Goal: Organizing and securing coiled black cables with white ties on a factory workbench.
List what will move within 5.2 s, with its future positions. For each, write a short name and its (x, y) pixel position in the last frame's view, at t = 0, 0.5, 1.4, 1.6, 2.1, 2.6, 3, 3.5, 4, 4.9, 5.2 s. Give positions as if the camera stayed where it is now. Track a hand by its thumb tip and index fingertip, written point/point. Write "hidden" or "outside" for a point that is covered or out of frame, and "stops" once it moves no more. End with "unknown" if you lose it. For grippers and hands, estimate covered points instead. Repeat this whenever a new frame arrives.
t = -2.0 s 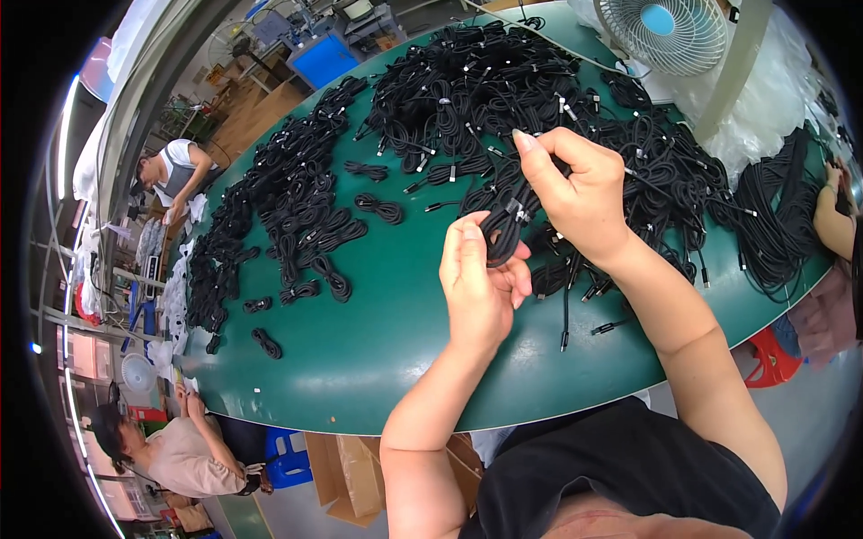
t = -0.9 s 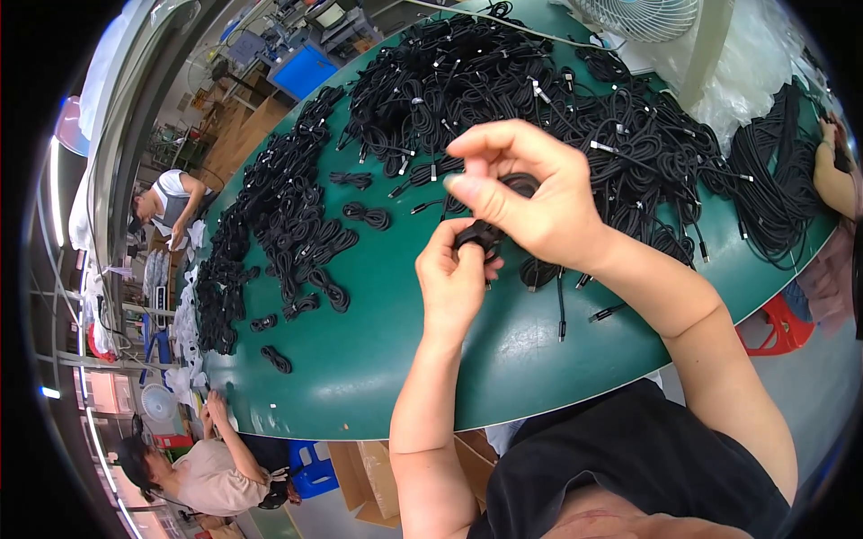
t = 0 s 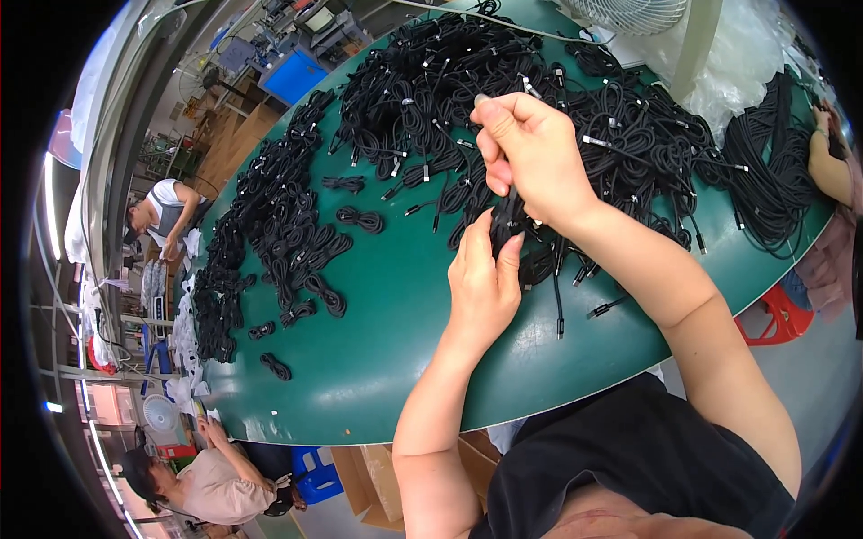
coiled black cable: (510, 213) (497, 212) (429, 219) (421, 222) (386, 206) (420, 214) (452, 221) (436, 201) (453, 258) (429, 193) (428, 194)
left hand: (518, 239)/(488, 209) (508, 232)/(509, 231) (385, 219)/(397, 198) (382, 218)/(388, 202) (392, 218)/(398, 180) (440, 231)/(431, 195) (438, 236)/(462, 198) (454, 228)/(470, 213) (433, 314)/(481, 319) (447, 219)/(426, 203) (451, 219)/(445, 202)
right hand: (482, 101)/(475, 123) (477, 110)/(464, 135) (436, 186)/(452, 193) (436, 192)/(436, 206) (442, 221)/(435, 200) (447, 205)/(435, 164) (447, 186)/(441, 150) (445, 231)/(470, 205) (464, 225)/(460, 221) (454, 210)/(458, 210) (454, 195)/(454, 182)

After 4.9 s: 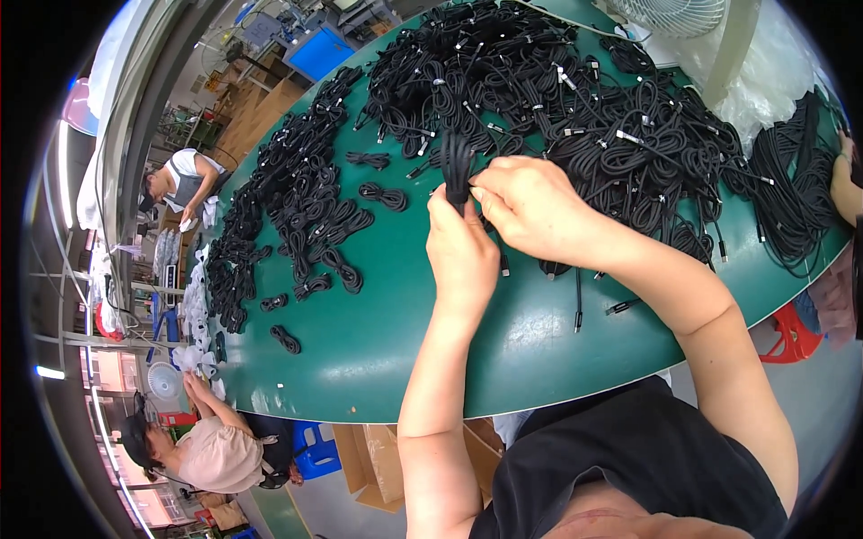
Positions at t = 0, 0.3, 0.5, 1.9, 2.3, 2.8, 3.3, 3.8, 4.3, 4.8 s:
coiled black cable: (457, 175) (456, 176) (509, 209) hidden hidden hidden hidden hidden hidden hidden
coiled black cable: (556, 267) (556, 267) (556, 267) (520, 329) (499, 317) (514, 307) (551, 312) (509, 263) (502, 277) (475, 288)
left hand: (473, 202)/(452, 185) (478, 203)/(472, 186) (523, 224)/(528, 232) (493, 346)/(505, 313) (506, 342)/(511, 301) (521, 337)/(528, 296) (528, 329)/(567, 301) (500, 292)/(518, 275) (487, 310)/(468, 264) (466, 307)/(466, 271)
right hand: (482, 194)/(485, 195) (483, 179)/(483, 166) (486, 154)/(463, 139) (540, 331)/(512, 321) (562, 345)/(569, 334) (550, 346)/(563, 336) (516, 275)/(497, 264) (489, 231)/(488, 193) (527, 299)/(495, 267) (522, 303)/(521, 290)

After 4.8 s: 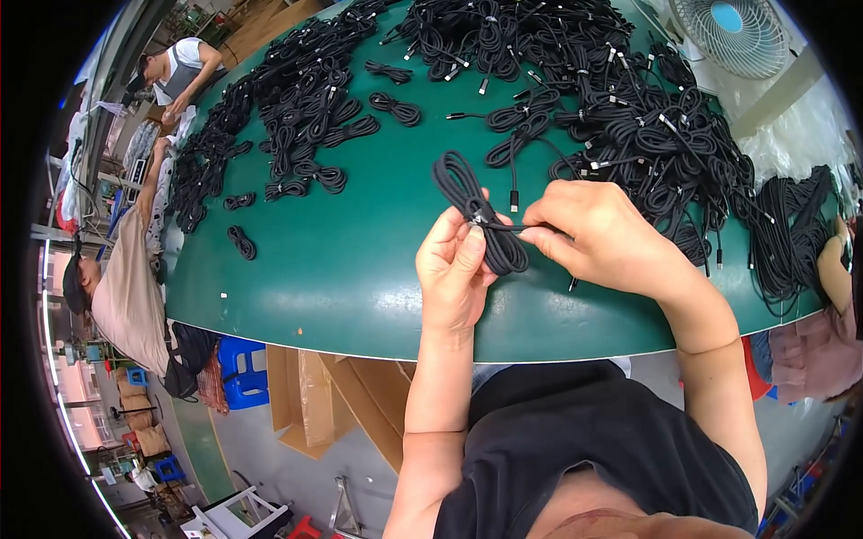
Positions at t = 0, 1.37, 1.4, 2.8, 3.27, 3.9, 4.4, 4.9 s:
coiled black cable: (480, 216) (544, 226) (542, 224) (543, 222) (553, 222) (570, 217) hidden hidden
coiled black cable: (569, 168) (569, 168) (569, 168) (569, 168) hidden hidden hidden (571, 197)
left hand: (477, 226)/(480, 192) (536, 251)/(533, 210) (540, 250)/(527, 208) (524, 241)/(543, 225) (534, 245)/(536, 222) (549, 249)/(554, 241) (435, 179)/(445, 161) (479, 224)/(540, 194)
right hand: (539, 237)/(541, 223) (534, 157)/(508, 151) (535, 150)/(510, 143) (550, 172)/(513, 142) (568, 117)/(528, 151) (600, 90)/(546, 126) (563, 221)/(554, 206) (546, 149)/(542, 136)

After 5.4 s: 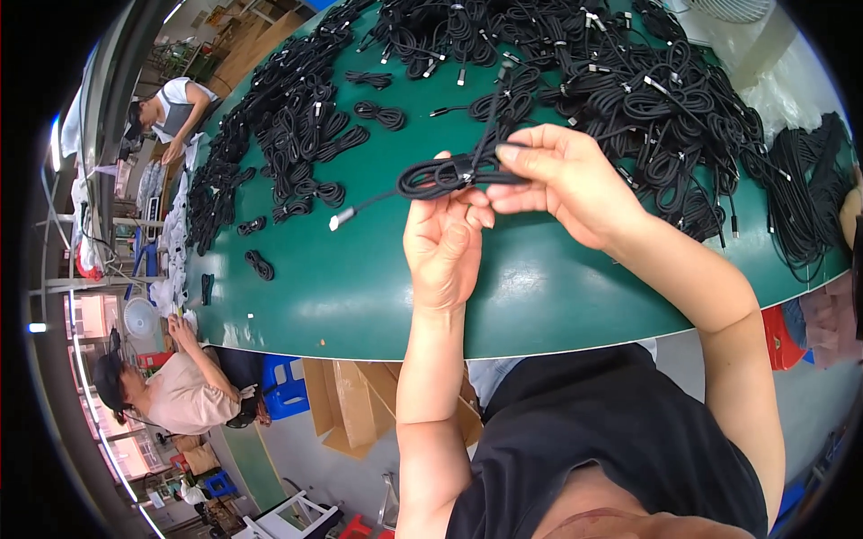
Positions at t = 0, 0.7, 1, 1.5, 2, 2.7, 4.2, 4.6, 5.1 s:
coiled black cable: (461, 172) (463, 199) (473, 195) (495, 212) (453, 194) (450, 197) (462, 188) stops
left hand: (465, 219)/(448, 164) (469, 210)/(468, 179) (477, 207)/(475, 177) (454, 204)/(497, 185) (432, 199)/(435, 170) (454, 204)/(451, 185) (397, 219)/(410, 161) (416, 198)/(422, 179) (414, 197)/(422, 176)
right hand: (511, 138)/(501, 148) (502, 220)/(513, 212) (512, 216)/(520, 206) (510, 187)/(514, 156) (511, 211)/(512, 177) (529, 211)/(536, 202) (496, 172)/(484, 169) (496, 175)/(486, 159) (503, 158)/(490, 164)

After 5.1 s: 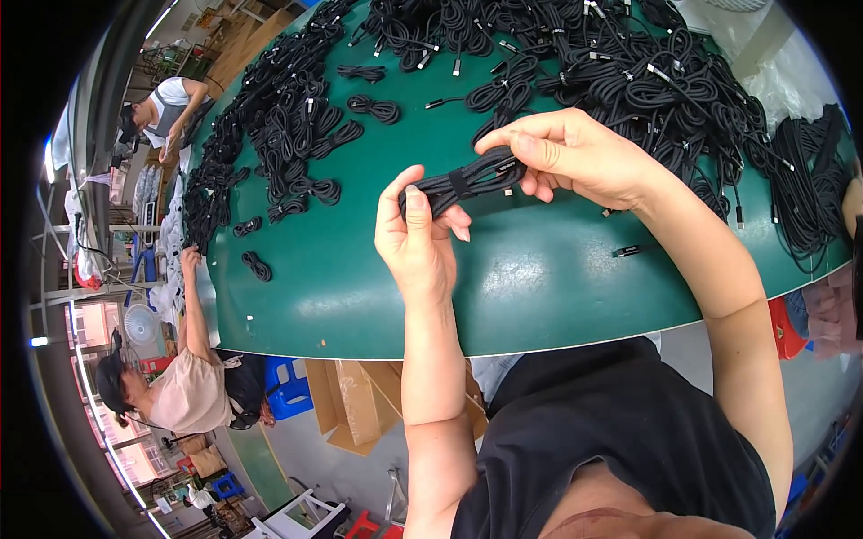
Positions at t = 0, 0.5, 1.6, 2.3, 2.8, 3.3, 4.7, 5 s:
coiled black cable: (461, 183) (475, 166) (471, 152) (485, 161) (481, 183) (562, 231) hidden hidden
coiled black cable: (489, 127) (489, 127) (489, 127) (489, 127) (489, 127) (489, 127) (467, 171) (457, 164)
left hand: (413, 193)/(420, 171) (431, 188)/(420, 158) (422, 183)/(409, 179) (406, 184)/(429, 159) (416, 182)/(442, 186) (529, 245)/(602, 241) (438, 171)/(464, 173) (453, 172)/(459, 145)
right hand: (505, 150)/(490, 156) (506, 150)/(500, 138) (503, 149)/(502, 142) (511, 146)/(500, 131) (500, 154)/(500, 168) (536, 141)/(540, 154) (502, 184)/(506, 176) (518, 198)/(536, 196)

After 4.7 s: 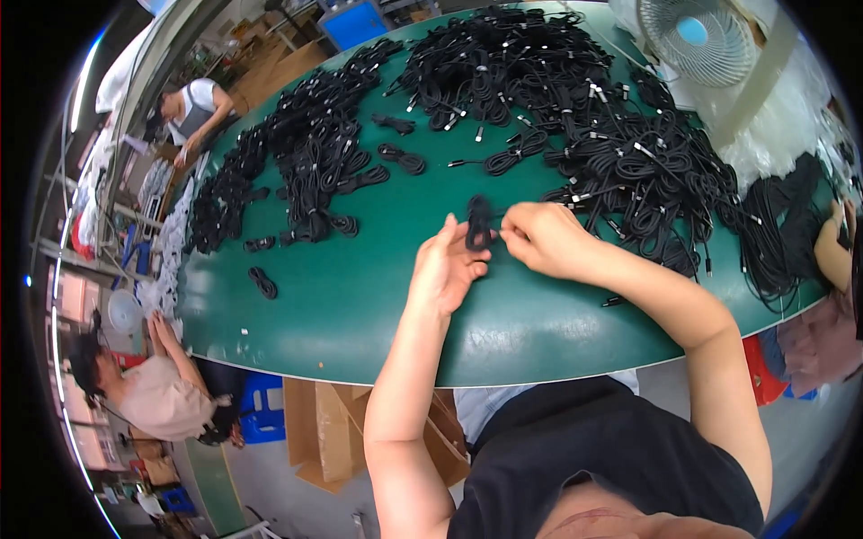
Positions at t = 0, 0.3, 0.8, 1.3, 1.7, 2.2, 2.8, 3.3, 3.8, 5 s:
coiled black cable: (479, 224) (476, 212) (495, 221) (483, 227) (511, 240) (524, 233) (476, 258) (485, 250) (503, 241) (406, 195)
left hand: (457, 220)/(477, 225) (475, 219)/(481, 198) (484, 233)/(491, 206) (467, 239)/(481, 215) (497, 251)/(506, 224) (495, 259)/(496, 235) (470, 285)/(481, 246) (484, 268)/(482, 238) (474, 264)/(454, 213) (355, 235)/(372, 212)
right hand: (510, 236)/(513, 230) (526, 245)/(539, 244) (530, 261)/(543, 257) (532, 268)/(540, 261) (534, 248)/(538, 236) (554, 225)/(541, 199) (530, 275)/(531, 259) (540, 276)/(540, 259) (532, 220)/(515, 231) (553, 172)/(564, 165)

